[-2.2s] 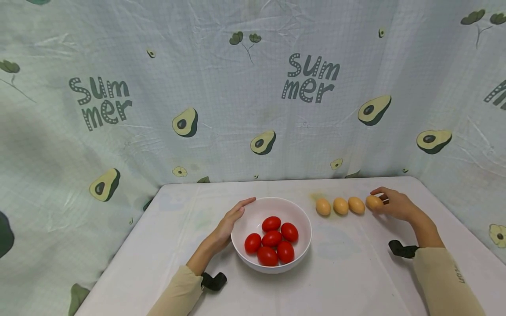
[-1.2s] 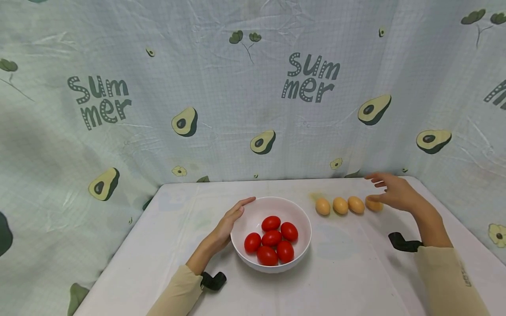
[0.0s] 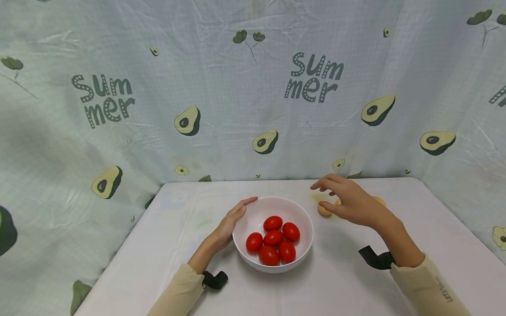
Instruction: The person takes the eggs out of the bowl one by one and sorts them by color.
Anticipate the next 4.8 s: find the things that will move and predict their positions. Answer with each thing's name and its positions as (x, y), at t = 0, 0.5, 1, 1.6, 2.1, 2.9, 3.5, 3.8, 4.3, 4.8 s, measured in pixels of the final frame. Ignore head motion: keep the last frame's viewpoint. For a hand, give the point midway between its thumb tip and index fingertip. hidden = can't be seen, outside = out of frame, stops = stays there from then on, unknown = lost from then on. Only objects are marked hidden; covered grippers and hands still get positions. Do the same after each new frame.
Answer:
red egg: (273, 224) (273, 224) (273, 224) (273, 224) (271, 225) (272, 221) (276, 214) (283, 210) (300, 206) (325, 212)
right hand: (313, 198) (284, 211) (262, 216) (260, 224) (263, 229) (264, 226) (266, 218) (272, 216) (291, 213) (316, 219)

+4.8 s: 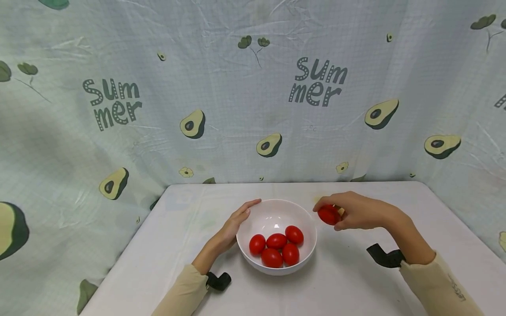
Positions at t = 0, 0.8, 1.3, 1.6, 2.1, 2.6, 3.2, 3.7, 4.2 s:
red egg: (329, 214) (345, 227) (345, 232) (343, 235) (342, 239) stops
right hand: (319, 221) (337, 230) (337, 235) (336, 237) (335, 241) (335, 240) (334, 228) (324, 217) (288, 214)

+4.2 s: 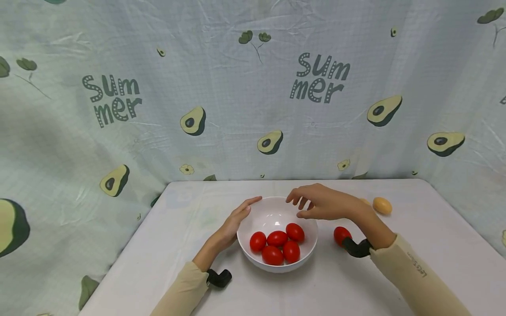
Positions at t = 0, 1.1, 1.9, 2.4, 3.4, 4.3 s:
red egg: (295, 233) (295, 233) (297, 234) (294, 227) (302, 211) (342, 214)
right hand: (289, 212) (278, 229) (286, 233) (285, 229) (294, 215) (332, 216)

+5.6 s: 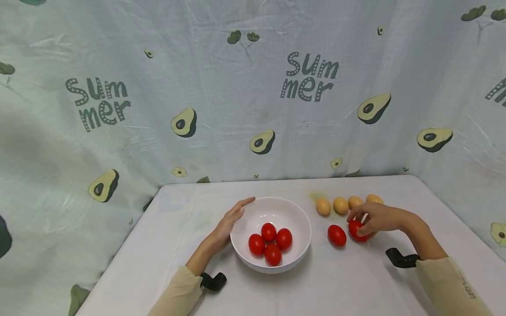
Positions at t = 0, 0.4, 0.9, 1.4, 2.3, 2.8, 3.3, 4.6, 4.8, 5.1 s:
right hand: (349, 228) (349, 230) (349, 233) (349, 232) (337, 214) (309, 207) (279, 209) (258, 237) stops

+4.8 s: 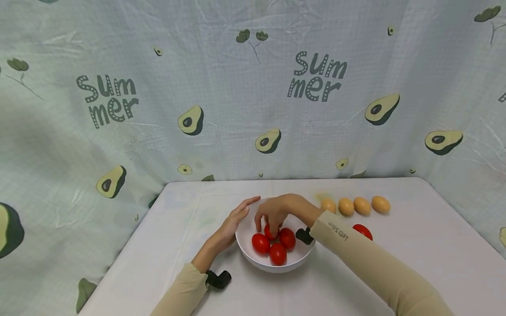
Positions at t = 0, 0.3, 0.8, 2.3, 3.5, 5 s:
red egg: (270, 232) (270, 232) (272, 224) (309, 204) (376, 213) (380, 230)
right hand: (263, 236) (265, 237) (266, 229) (301, 210) (368, 214) (374, 228)

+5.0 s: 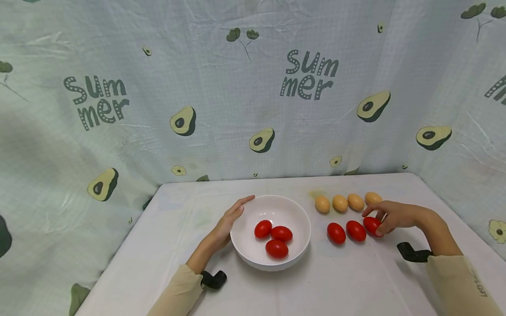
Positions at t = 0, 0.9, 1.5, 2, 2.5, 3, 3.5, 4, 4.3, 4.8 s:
right hand: (368, 225) (365, 216) (349, 203) (331, 206) (300, 208) (263, 215) (253, 231) (256, 237) (256, 235) (257, 225)

